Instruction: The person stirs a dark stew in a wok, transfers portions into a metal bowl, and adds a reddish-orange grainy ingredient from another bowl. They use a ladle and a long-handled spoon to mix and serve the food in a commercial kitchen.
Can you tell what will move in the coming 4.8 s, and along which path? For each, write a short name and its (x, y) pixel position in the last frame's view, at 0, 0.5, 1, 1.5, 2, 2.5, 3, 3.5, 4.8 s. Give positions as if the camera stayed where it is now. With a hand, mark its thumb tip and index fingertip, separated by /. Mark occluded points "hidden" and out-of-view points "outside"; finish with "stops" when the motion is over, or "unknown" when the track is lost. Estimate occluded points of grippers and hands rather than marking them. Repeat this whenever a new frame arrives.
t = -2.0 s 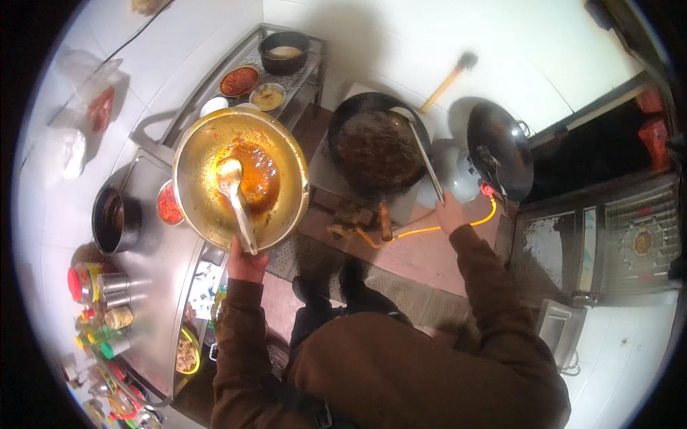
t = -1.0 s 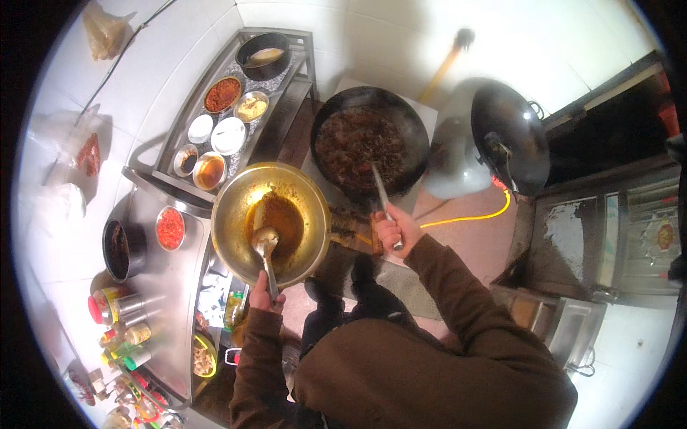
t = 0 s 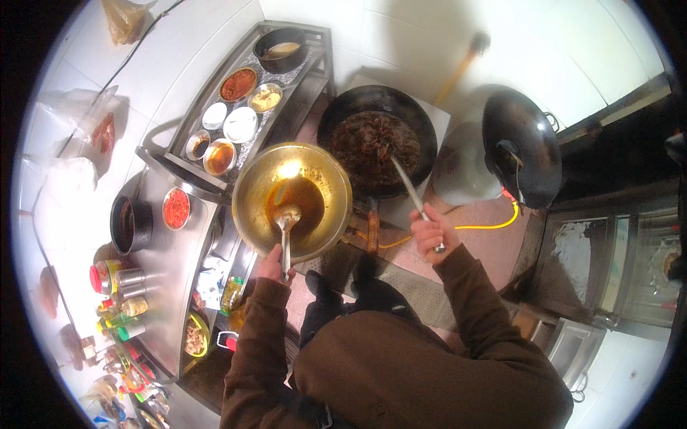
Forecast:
large metal bowl: (292, 202) (311, 192) (350, 160) (341, 169) (292, 219) (290, 230) (288, 229) (304, 203) (330, 176)
metal serving spoon: (286, 236) (308, 226) (346, 195) (337, 206) (293, 253) (290, 265) (289, 266) (302, 238) (326, 216)
long-handled ladle: (410, 190) (418, 173) (409, 187) (415, 171) (401, 161) (412, 182) (395, 190) (414, 180) (418, 152)
left hand: (276, 245)/(284, 248) (303, 247)/(303, 242) (337, 209)/(340, 212) (327, 217)/(330, 220) (283, 265)/(287, 266) (280, 277)/(285, 280) (278, 277)/(282, 280) (293, 256)/(294, 254) (315, 227)/(317, 229)
right hand: (428, 206)/(421, 214) (444, 197)/(436, 206) (443, 235)/(435, 250) (443, 242)/(449, 222) (435, 200)/(437, 186) (420, 218)/(420, 221) (413, 203)/(405, 212) (432, 191)/(425, 199) (443, 214)/(449, 195)

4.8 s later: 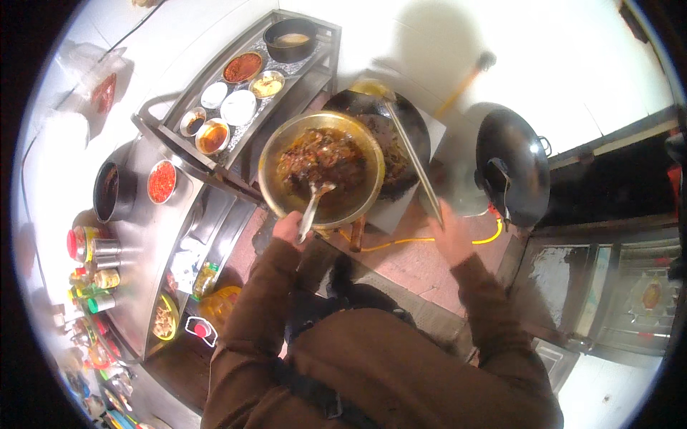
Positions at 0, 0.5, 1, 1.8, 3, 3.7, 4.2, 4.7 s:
large metal bowl: (321, 169) (269, 210) (267, 217) (278, 205) (329, 164) (217, 207) (149, 245) (147, 244)
metal serving spoon: (311, 209) (263, 246) (260, 252) (273, 242) (314, 209) (202, 261) (151, 284) (150, 275)
long-handled ladle: (412, 156) (407, 169) (384, 192) (385, 179) (380, 198) (381, 165) (375, 185) (388, 180)
left hand: (299, 218)/(301, 221) (253, 257)/(255, 260) (252, 264)/(254, 269) (261, 256)/(261, 258) (307, 211)/(309, 215) (214, 259)/(221, 263) (166, 282)/(169, 282) (154, 292)/(162, 285)
right hand: (431, 219)/(437, 202) (443, 212)/(447, 203) (386, 222)/(382, 230) (403, 196)/(395, 201) (406, 274)/(413, 267) (406, 213)/(389, 217) (380, 219)/(378, 220) (389, 224)/(391, 228)

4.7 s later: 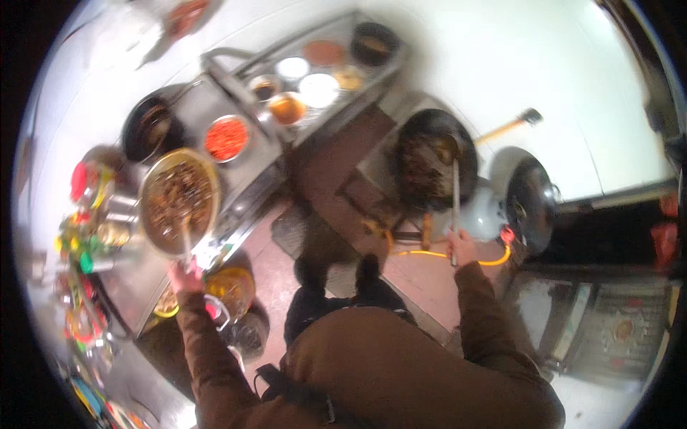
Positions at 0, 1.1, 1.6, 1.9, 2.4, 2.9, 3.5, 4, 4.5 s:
long-handled ladle: (455, 195) (468, 232) (481, 220) (481, 181) (489, 183) (454, 215) (367, 229) (172, 299) (168, 231)
black wok with wooden handle: (435, 160) (431, 159) (431, 160) (432, 160) (432, 160) (426, 159) (269, 150) (137, 273) (137, 314)
left hand: (173, 261)/(182, 254) (432, 231)/(427, 231) (430, 234)/(428, 234) (431, 228)/(428, 234) (433, 227)/(430, 232) (429, 237)/(425, 236) (351, 287)/(339, 278) (226, 363)/(219, 355) (226, 381)/(220, 376)
right hand: (450, 232)/(449, 235) (494, 276)/(492, 261) (505, 259)/(505, 245) (488, 223)/(491, 212) (505, 220)/(507, 215) (466, 241)/(463, 248) (432, 245)/(430, 265) (221, 298)/(217, 323) (226, 248)/(225, 264)

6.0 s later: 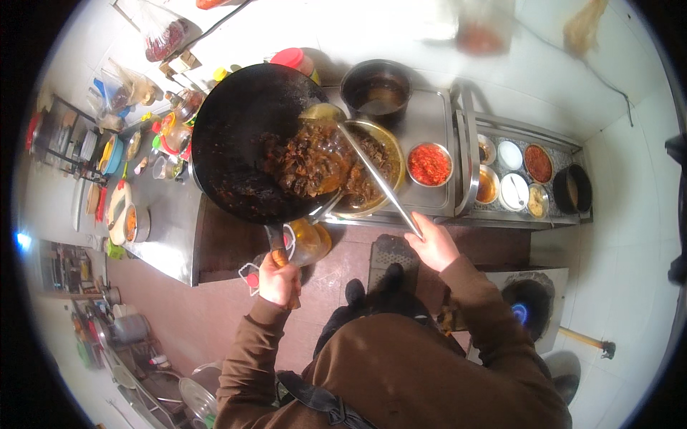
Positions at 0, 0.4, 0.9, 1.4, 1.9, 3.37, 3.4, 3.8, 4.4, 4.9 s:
long-handled ladle: (372, 172) (382, 186) (362, 172) (372, 194) (397, 198) (459, 270) (476, 276) (515, 364) (496, 350) (498, 354)
black wok with wooden handle: (270, 144) (273, 128) (284, 107) (271, 104) (250, 118) (469, 220) (483, 234) (521, 317) (529, 319) (529, 319)
left hand: (294, 267)/(289, 257) (297, 256)/(293, 248) (297, 249)/(292, 239) (293, 241)/(287, 235) (287, 248)/(281, 240) (367, 322)/(367, 319) (382, 326)/(380, 324) (470, 347)/(464, 349) (459, 220)/(459, 220) (344, 98)/(341, 102)
right hand: (409, 237)/(411, 216) (413, 251)/(413, 240) (400, 240)/(404, 221) (416, 257)/(420, 241) (434, 249)/(438, 233) (424, 361)/(422, 348) (432, 365)/(432, 352) (469, 392)/(471, 388) (465, 366)/(468, 366) (474, 368)/(474, 366)

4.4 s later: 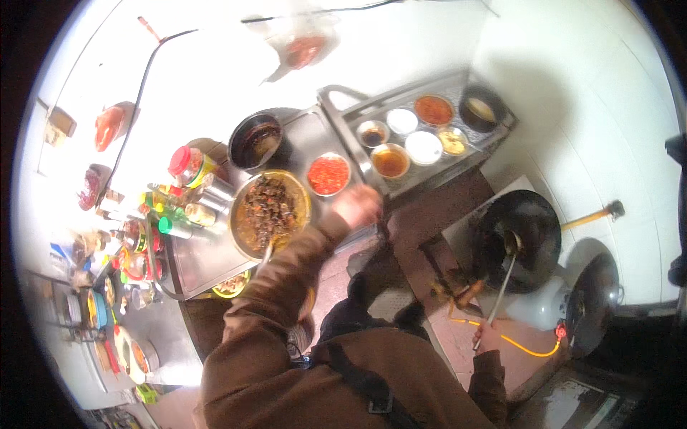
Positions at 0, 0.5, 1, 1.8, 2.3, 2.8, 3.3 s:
long-handled ladle: (501, 287) (496, 285) (500, 289) (543, 296) (558, 330) (556, 334) (567, 319)
black oil pot: (259, 142) (263, 144) (266, 128) (457, 168) (515, 213) (528, 203) (524, 207)
left hand: (373, 204)/(374, 203) (241, 164)/(241, 169) (237, 138)/(233, 143) (436, 134)/(431, 128) (534, 197)/(530, 192) (551, 198)/(547, 191) (533, 186)/(527, 177)
right hand: (482, 320)/(485, 318) (491, 316)/(489, 314) (489, 322)/(490, 318) (488, 332)/(490, 325) (489, 359)/(492, 350) (484, 360)/(487, 350) (500, 347)/(505, 339)

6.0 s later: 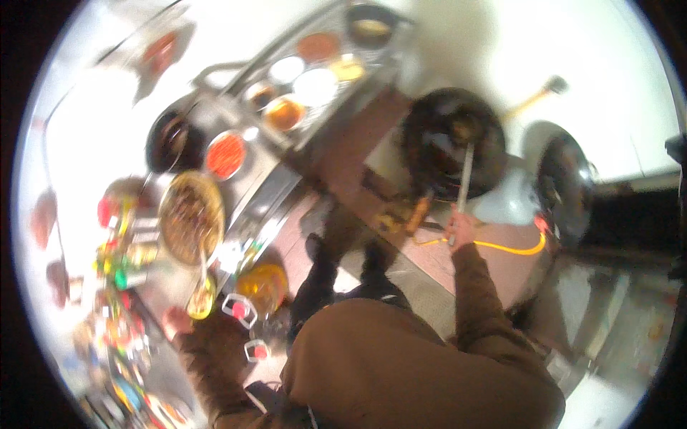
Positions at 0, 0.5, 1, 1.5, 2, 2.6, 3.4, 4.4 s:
large metal bowl: (191, 218) (191, 218) (191, 218) (195, 220) (188, 264) (203, 393) (197, 389) (194, 379)
metal serving spoon: (204, 261) (204, 261) (204, 261) (210, 262) (215, 307) (237, 413) (227, 405) (218, 400)
long-handled ladle: (465, 180) (438, 179) (344, 199) (344, 199) (344, 199) hidden hidden hidden
left hand: (177, 322)/(171, 317) (210, 307)/(214, 303) (206, 260)/(212, 257) (215, 258)/(215, 252) (216, 297)/(215, 293) (236, 409)/(233, 405) (223, 406)/(224, 403) (191, 411)/(187, 409)
right hand: (454, 209)/(452, 210) (444, 194)/(449, 185) (252, 223)/(254, 218) (272, 223)/(275, 219) (342, 223)/(344, 224) (312, 309)/(313, 302) (277, 315)/(278, 309) (287, 389)/(289, 382)

